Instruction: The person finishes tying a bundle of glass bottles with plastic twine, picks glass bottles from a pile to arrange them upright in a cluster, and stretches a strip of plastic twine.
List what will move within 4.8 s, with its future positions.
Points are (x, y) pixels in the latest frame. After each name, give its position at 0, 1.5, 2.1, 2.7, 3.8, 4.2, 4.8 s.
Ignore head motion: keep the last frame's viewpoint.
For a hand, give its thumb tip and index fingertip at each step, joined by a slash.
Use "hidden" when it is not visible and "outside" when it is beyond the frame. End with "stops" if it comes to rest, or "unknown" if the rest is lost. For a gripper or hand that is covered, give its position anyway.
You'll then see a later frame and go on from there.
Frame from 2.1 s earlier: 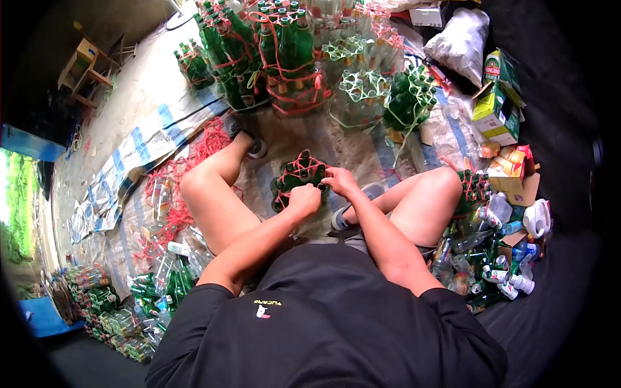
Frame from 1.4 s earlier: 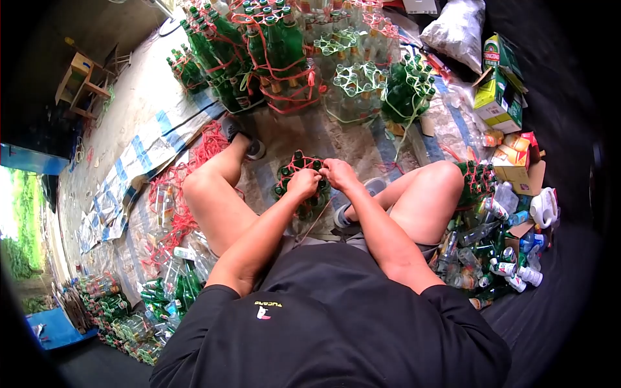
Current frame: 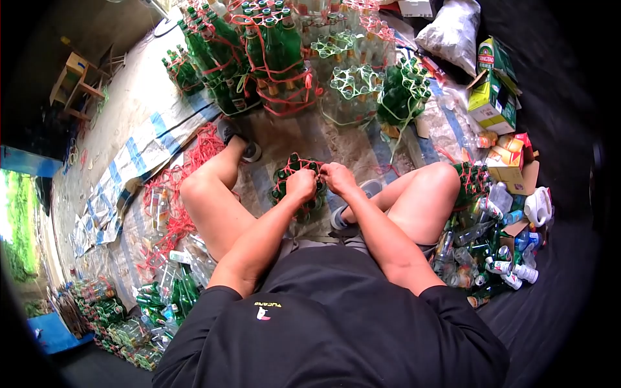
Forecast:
bundle of green bottles tied with red twine: (297, 183) (297, 184) (299, 185) (301, 188) (293, 189) (287, 192) (292, 188)
left hand: (317, 178)/(313, 180) (319, 178)/(314, 181) (320, 191)/(319, 184) (315, 196)/(312, 186) (278, 181)/(272, 173) (246, 154)/(244, 146) (269, 169)/(268, 159)
right hand: (323, 176)/(322, 171) (320, 175)/(324, 177) (329, 189)/(327, 186) (321, 196)/(319, 191) (296, 205)/(289, 170) (292, 207)/(282, 177) (304, 198)/(297, 181)

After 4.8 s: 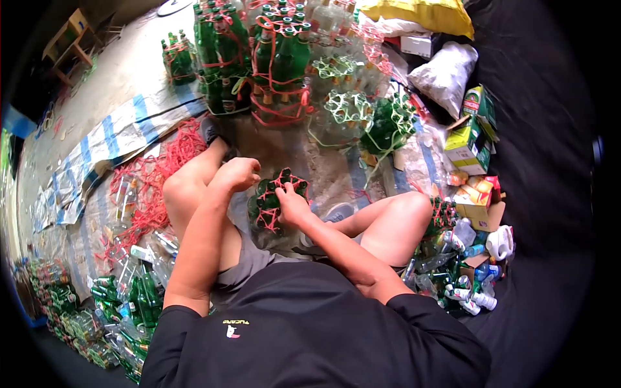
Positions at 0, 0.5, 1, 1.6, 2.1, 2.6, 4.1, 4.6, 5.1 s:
bundle of green bottles tied with red twine: (277, 202) (316, 187) (373, 166) stops
clear glass bottle with gold cap: hidden hidden hidden hidden hidden (218, 264) (293, 178) (280, 160) (276, 163)
left hand: (257, 180)/(257, 169) (260, 175)/(259, 164) (260, 179)/(262, 168) (258, 182)/(264, 179) (154, 217)/(153, 212) (208, 249)/(206, 258) (290, 189)/(291, 160) (260, 175)/(259, 169) (257, 168)/(257, 163)
right hand: (285, 213)/(281, 195) (326, 184)/(337, 173) (379, 158)/(385, 160) (369, 159)/(376, 156) (398, 145)/(399, 147) (403, 163)/(401, 161) (312, 170)/(322, 166) (283, 151)/(292, 146) (276, 153)/(282, 146)

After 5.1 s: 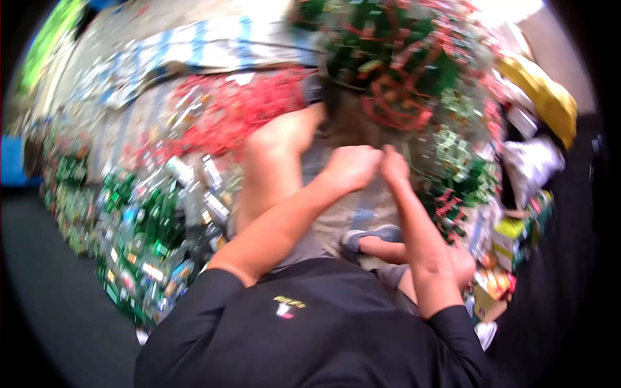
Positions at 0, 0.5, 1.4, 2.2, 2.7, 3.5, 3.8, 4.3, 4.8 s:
frosted clear glass bottle: (188, 208) (188, 208) (188, 208) (191, 195) (382, 76) (375, 198) (368, 185) (365, 173) (365, 173)
left hand: (369, 169)/(370, 163) (337, 144)/(342, 133) (230, 224)/(229, 221) (205, 197)/(202, 200) (323, 126)/(317, 66) (351, 167)/(359, 147) (345, 163)/(352, 145) (344, 163)/(350, 145) (347, 106)/(348, 98)
right hand: (379, 156)/(387, 152) (412, 168)/(422, 155) (464, 209)/(465, 203) (463, 200)/(464, 194) (447, 165)/(450, 136) (382, 200)/(390, 194) (376, 188)/(384, 181) (370, 175)/(380, 166) (396, 180)/(402, 166)

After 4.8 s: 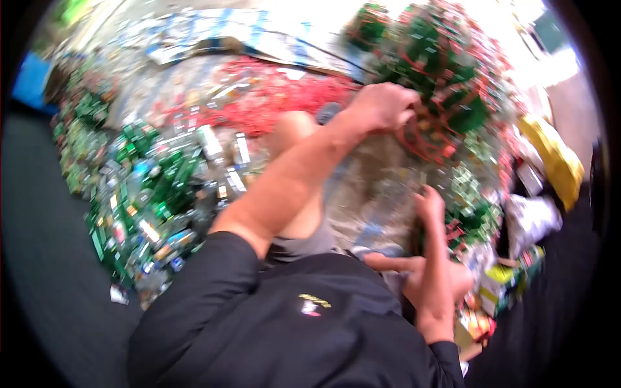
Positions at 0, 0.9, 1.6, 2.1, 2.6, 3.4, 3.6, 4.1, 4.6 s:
clear glass bottle with orange label: (240, 153) (240, 153) (241, 153) (245, 149) (234, 149) (379, 168) (385, 213) (376, 223) (380, 205)
left hand: (409, 112)/(410, 108) (245, 199)/(238, 198) (267, 172)/(267, 161) (282, 174)/(281, 165) (238, 152)/(239, 151) (393, 167)/(385, 151) (394, 215)/(388, 202) (387, 207)/(387, 196) (389, 195)/(388, 185)
right hand: (417, 195)/(425, 185) (465, 242)/(462, 241) (463, 247)/(461, 245) (462, 248)/(460, 247) (467, 239)/(465, 237) (423, 222)/(424, 210) (382, 223)/(393, 210) (380, 222)/(390, 223) (385, 205)/(394, 201)

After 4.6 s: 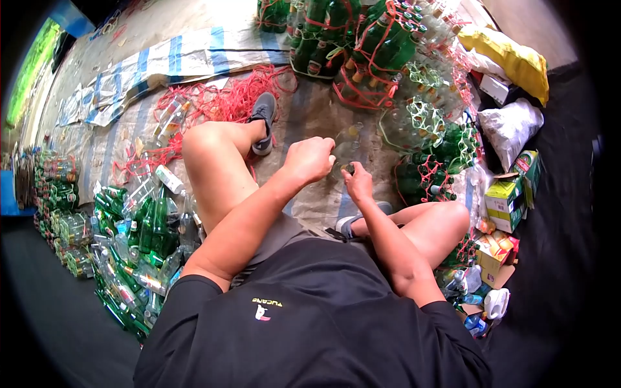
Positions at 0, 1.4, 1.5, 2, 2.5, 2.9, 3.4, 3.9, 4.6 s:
clear glass bottle: hidden (207, 210) (209, 210) (201, 212) (168, 214) (126, 117) (339, 190) (340, 128) (351, 112)
left hand: (332, 159)/(328, 149) (231, 231)/(231, 227) (234, 231)/(234, 225) (228, 227)/(223, 228) (147, 203)/(147, 208) (93, 128)/(87, 131) (343, 178)/(335, 167) (347, 116)/(341, 107) (368, 109)/(364, 99)
right hand: (345, 170)/(352, 162) (353, 194)/(357, 186) (350, 196)/(354, 191) (346, 196)/(348, 189) (347, 190)/(347, 187) (354, 181)/(355, 176) (405, 168)/(403, 162) (413, 167)/(416, 159) (412, 162)/(413, 157)

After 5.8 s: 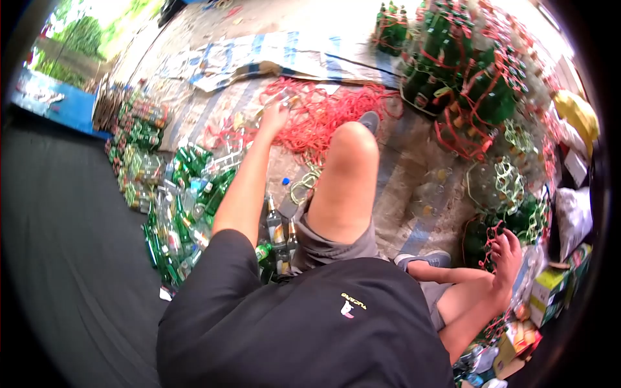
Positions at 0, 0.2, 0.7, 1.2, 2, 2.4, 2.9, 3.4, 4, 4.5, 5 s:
clear glass bottle: hidden (258, 189) (253, 188) (269, 187) (257, 152) (475, 119) (497, 215) (465, 187) (457, 179) (459, 183) (452, 191)
left hand: (287, 108)/(284, 106) (269, 200)/(267, 197) (263, 198)/(257, 191) (281, 196)/(269, 189) (278, 144)/(268, 134) (475, 133)/(489, 110) (510, 220)/(529, 203) (442, 152)/(447, 142) (442, 152)/(448, 141) (445, 135)/(452, 127) (282, 192)/(279, 186)
right hand: (503, 236)/(504, 229) (528, 242)/(529, 235) (520, 244)/(519, 241) (511, 245)/(510, 245) (518, 234)/(516, 230) (512, 194)/(524, 168) (526, 220)/(535, 218) (476, 186)/(483, 183) (460, 179)/(465, 171) (466, 188)/(475, 172) (513, 235)/(514, 230)

